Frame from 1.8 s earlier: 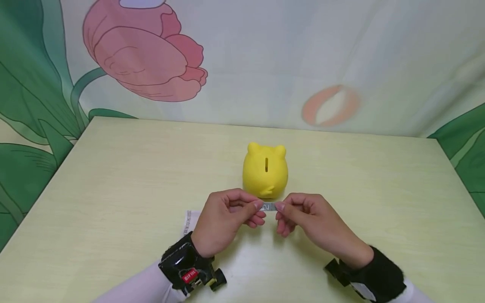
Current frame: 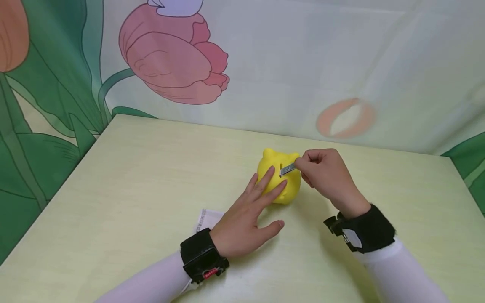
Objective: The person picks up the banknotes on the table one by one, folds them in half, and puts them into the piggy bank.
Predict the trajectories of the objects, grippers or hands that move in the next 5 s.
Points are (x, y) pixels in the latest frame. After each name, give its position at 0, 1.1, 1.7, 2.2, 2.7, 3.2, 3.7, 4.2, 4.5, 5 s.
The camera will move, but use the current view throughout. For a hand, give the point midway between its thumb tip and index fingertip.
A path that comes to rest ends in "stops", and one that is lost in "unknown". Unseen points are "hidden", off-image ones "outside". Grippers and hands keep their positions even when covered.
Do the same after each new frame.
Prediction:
right hand: (290, 168) (280, 157) (278, 158) (273, 160) (273, 163) (272, 168) stops

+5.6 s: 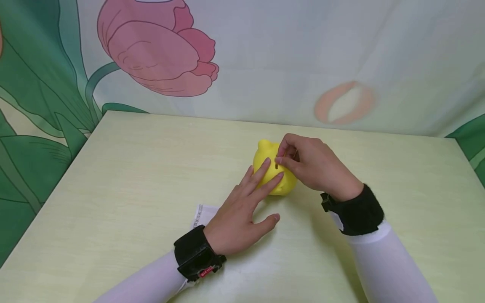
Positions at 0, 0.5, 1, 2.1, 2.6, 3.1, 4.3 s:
pale lilac banknote: (204, 215) (204, 215) (204, 215) (205, 238) (215, 229) (247, 212) (284, 183)
right hand: (270, 161) (271, 162) (237, 186) (224, 223) (235, 213) (257, 193) (284, 175)

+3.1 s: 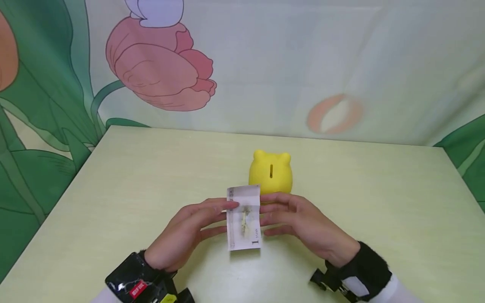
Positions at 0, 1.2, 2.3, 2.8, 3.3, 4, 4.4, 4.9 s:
pale lilac banknote: (244, 218) (279, 190) (274, 197) (272, 195) (272, 190) stops
left hand: (228, 199) (257, 185) (254, 183) (256, 182) (255, 182) (255, 183) (253, 179) (256, 184)
right hand: (253, 200) (280, 182) (278, 184) (273, 185) (275, 183) (274, 183) (273, 185) (272, 187)

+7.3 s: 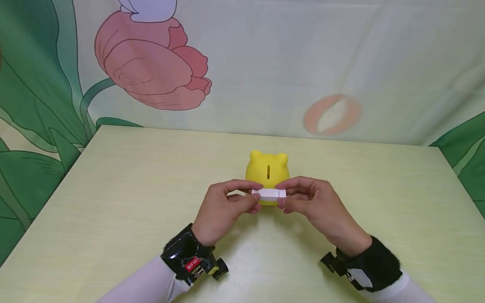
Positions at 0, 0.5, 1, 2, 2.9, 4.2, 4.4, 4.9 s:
pale lilac banknote: (269, 194) (269, 192) (269, 199) (270, 203) (271, 199) (288, 174) (292, 169) (291, 170)
left hand: (254, 188) (254, 188) (257, 195) (261, 200) (258, 193) (252, 183) (259, 188) (264, 193)
right hand: (269, 190) (269, 191) (266, 194) (263, 200) (269, 194) (288, 177) stops

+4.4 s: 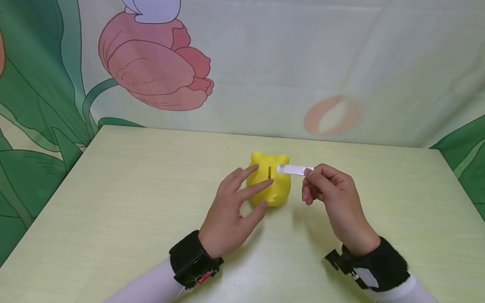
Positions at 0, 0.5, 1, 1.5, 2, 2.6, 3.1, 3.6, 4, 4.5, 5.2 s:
pale lilac banknote: (293, 170) (292, 171) (285, 178) (279, 173) (270, 171) (271, 168) hidden hidden hidden hidden hidden
right hand: (294, 174) (292, 175) (284, 180) (283, 170) (267, 165) (260, 159) (260, 166) (261, 170) (261, 174) (264, 168) (265, 166)

